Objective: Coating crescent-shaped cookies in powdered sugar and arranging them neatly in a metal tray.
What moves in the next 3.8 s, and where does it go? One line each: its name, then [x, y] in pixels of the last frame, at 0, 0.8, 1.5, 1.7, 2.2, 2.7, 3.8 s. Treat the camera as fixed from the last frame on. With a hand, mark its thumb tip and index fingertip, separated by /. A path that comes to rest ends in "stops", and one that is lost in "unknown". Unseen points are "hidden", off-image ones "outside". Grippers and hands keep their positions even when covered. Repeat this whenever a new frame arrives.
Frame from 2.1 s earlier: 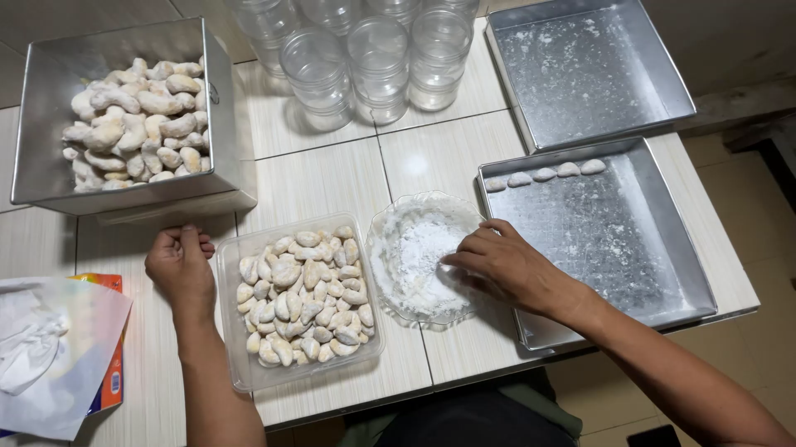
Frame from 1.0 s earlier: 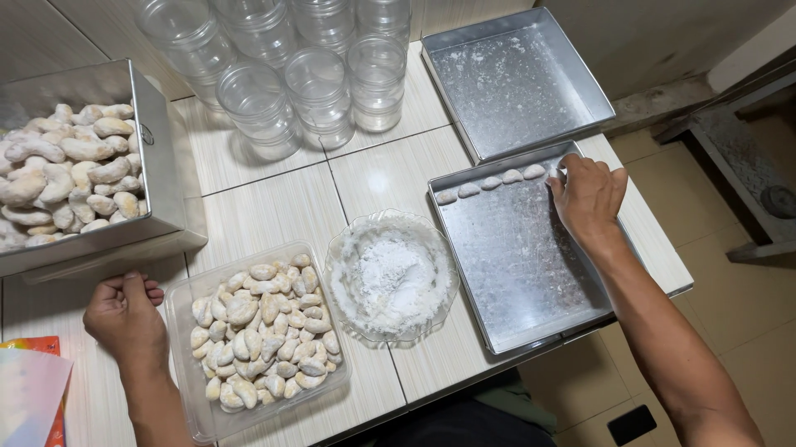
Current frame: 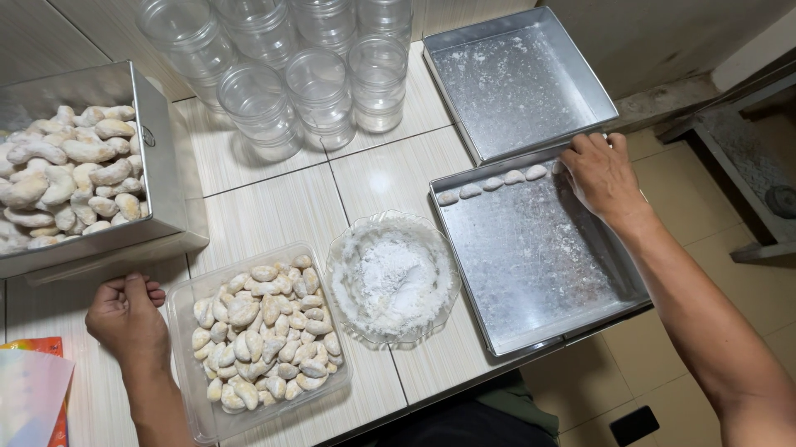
right hand: [566, 161]/[569, 171] [539, 183]/[537, 163] [515, 190]/[517, 178] [501, 196]/[498, 179] [488, 201]/[490, 191] [337, 313]/[328, 303] [366, 270]/[363, 261]

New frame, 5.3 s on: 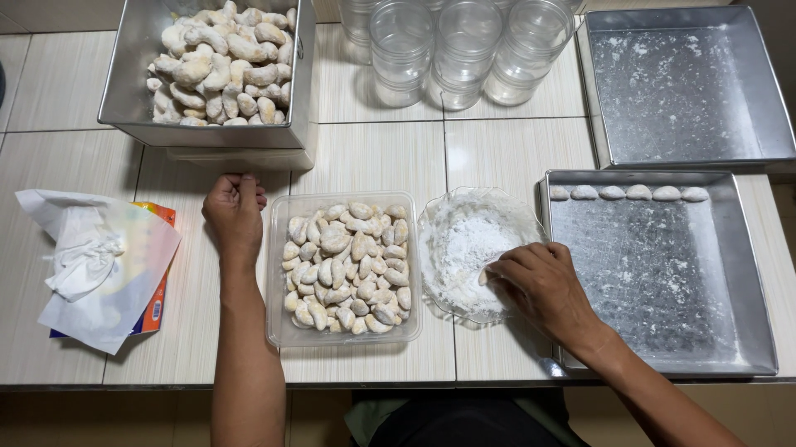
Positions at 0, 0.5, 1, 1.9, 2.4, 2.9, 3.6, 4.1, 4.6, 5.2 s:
right hand: [494, 281]/[489, 274] [496, 283]/[493, 277] [507, 289]/[501, 281] [508, 276]/[504, 270] [507, 275]/[502, 271] [508, 285]/[501, 280] [503, 280]/[498, 279] [488, 285]/[485, 287] [499, 284]/[496, 283] [514, 292]/[509, 284]

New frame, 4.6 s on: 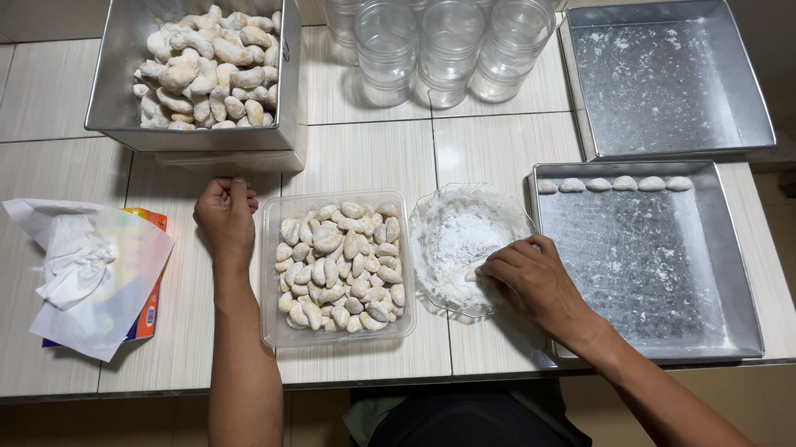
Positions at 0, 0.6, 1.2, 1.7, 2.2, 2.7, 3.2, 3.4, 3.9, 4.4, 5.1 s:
small crescent cookie: [473, 273] [487, 277] [490, 276] [488, 278] [486, 267] [569, 199] [548, 203] stops
right hand: [490, 279]/[487, 277] [505, 285]/[500, 278] [510, 278]/[500, 276] [505, 285]/[499, 279] [502, 279]/[494, 273] [574, 209]/[574, 191] [554, 211]/[555, 197] [554, 211]/[554, 197] [556, 212]/[556, 198] [556, 222]/[562, 217] [403, 257]/[390, 250]

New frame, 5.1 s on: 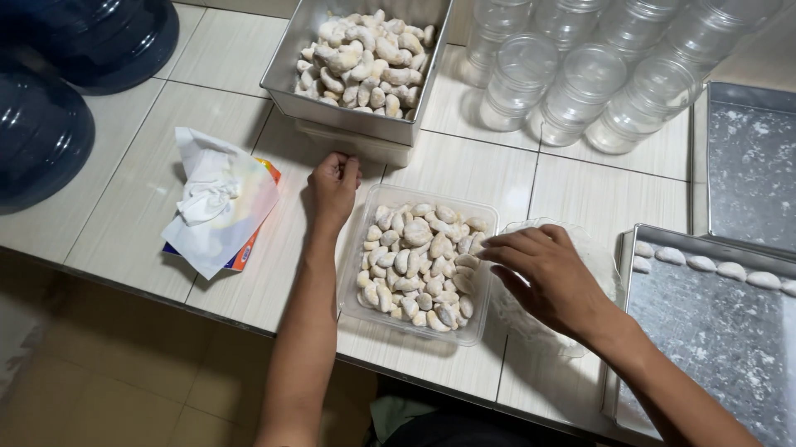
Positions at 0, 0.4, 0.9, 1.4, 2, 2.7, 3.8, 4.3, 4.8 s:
small crescent cookie: hidden hidden [464, 239] [604, 278] [585, 284] hidden [558, 308] stops
right hand: [494, 269]/[482, 259] [444, 255]/[440, 248] [469, 253]/[469, 243] [608, 288]/[605, 276] [587, 295]/[588, 286] [589, 294]/[585, 279] [571, 319]/[567, 310] [572, 323]/[572, 319] [569, 325]/[564, 320]

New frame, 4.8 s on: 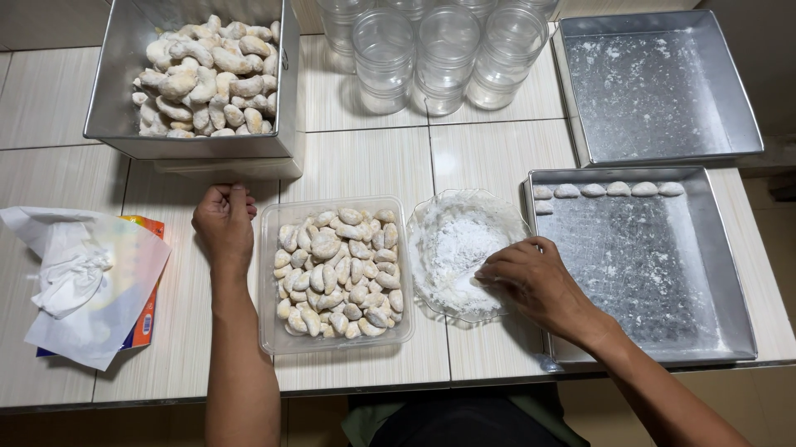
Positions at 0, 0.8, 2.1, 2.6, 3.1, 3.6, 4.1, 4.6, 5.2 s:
small crescent cookie: [476, 281] [477, 280] [474, 278] [479, 283] [493, 274] [483, 290] [495, 276] stops
right hand: [489, 288]/[483, 285] [488, 288]/[487, 283] [485, 289]/[481, 284] [491, 296]/[490, 287] [510, 285]/[503, 279] [497, 303]/[490, 295] [499, 277]/[493, 275] [510, 287]/[507, 283] [512, 289]/[508, 283]

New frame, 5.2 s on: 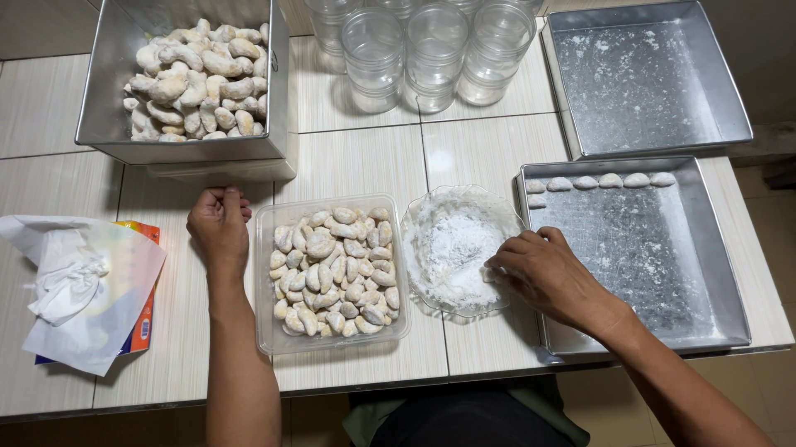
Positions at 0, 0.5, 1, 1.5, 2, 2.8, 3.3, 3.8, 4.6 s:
small crescent cookie: [490, 268] [482, 266] [585, 183] [562, 200] stops
small crescent cookie: hidden hidden hidden hidden hidden hidden hidden [348, 267] [364, 263]
right hand: [506, 283]/[502, 278] [495, 280]/[491, 273] [580, 191]/[578, 174] [571, 204]/[570, 198] [567, 207]/[568, 198] [485, 281]/[497, 276] [479, 280]/[475, 272] [363, 272]/[360, 272] [367, 279]/[364, 265]

